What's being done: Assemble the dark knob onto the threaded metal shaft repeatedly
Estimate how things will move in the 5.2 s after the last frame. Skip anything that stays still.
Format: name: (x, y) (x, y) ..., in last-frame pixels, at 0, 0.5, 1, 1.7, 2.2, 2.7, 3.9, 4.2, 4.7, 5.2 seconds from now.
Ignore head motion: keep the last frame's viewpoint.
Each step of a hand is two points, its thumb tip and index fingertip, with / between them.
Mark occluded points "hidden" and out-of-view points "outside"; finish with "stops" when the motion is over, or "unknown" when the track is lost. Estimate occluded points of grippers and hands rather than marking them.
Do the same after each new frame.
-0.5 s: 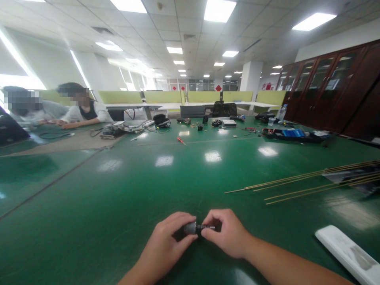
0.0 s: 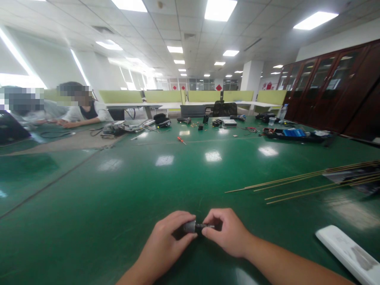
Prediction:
dark gray knob with threaded metal shaft: (194, 227) (193, 226) (192, 225) (192, 224) (191, 222) (191, 222) stops
left hand: (192, 232)/(197, 220) (191, 231)/(195, 219) (190, 231)/(194, 218) (189, 229)/(193, 217) (188, 228)/(192, 216) (188, 228)/(192, 216) (186, 227)/(189, 214) stops
right hand: (204, 231)/(204, 232) (204, 230)/(204, 231) (204, 229)/(204, 230) (204, 229)/(205, 229) (205, 227)/(205, 227) (205, 228)/(206, 227) (206, 226)/(206, 225) stops

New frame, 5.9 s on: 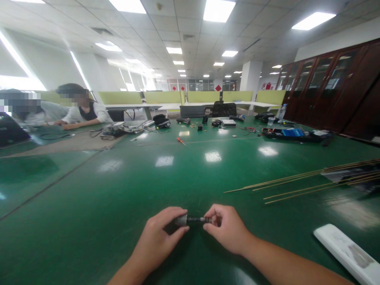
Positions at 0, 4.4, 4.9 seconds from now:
right hand: (205, 228)/(205, 223) (199, 246)/(190, 228) (199, 247)/(190, 228)

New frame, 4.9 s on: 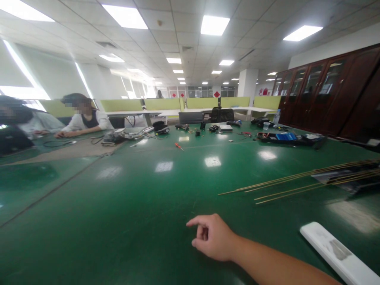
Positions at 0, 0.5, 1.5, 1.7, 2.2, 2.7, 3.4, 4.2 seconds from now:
right hand: (193, 247)/(185, 229) (191, 241)/(187, 225) (197, 240)/(191, 232) stops

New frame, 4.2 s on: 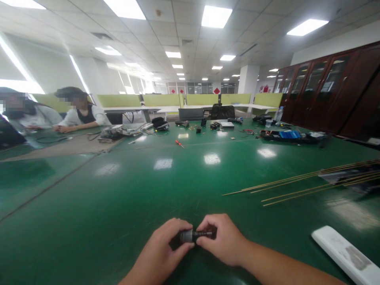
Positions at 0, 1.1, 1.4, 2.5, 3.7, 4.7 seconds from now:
left hand: (189, 242)/(193, 233) (188, 242)/(192, 232) (187, 241)/(191, 232) (185, 241)/(189, 231) (184, 238)/(187, 227) (182, 238)/(185, 226)
right hand: (200, 243)/(197, 238) (199, 241)/(198, 237) (200, 241)/(198, 237) (200, 239)/(199, 235) (201, 237)/(200, 234) (202, 235)/(201, 232)

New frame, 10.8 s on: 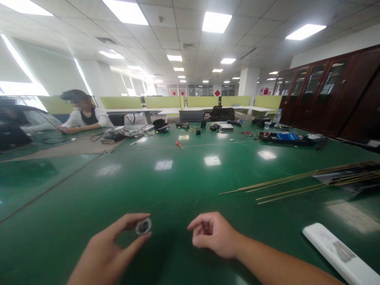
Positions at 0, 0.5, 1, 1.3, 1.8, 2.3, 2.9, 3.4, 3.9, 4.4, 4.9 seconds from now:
right hand: (191, 248)/(189, 233) (201, 236)/(195, 215) (198, 237)/(194, 227) (195, 233)/(193, 230) (195, 233)/(194, 231) (196, 234)/(195, 231) (196, 233)/(194, 230) (196, 233)/(195, 230) (196, 233)/(195, 230) (196, 231)/(195, 229) (196, 229)/(195, 228)

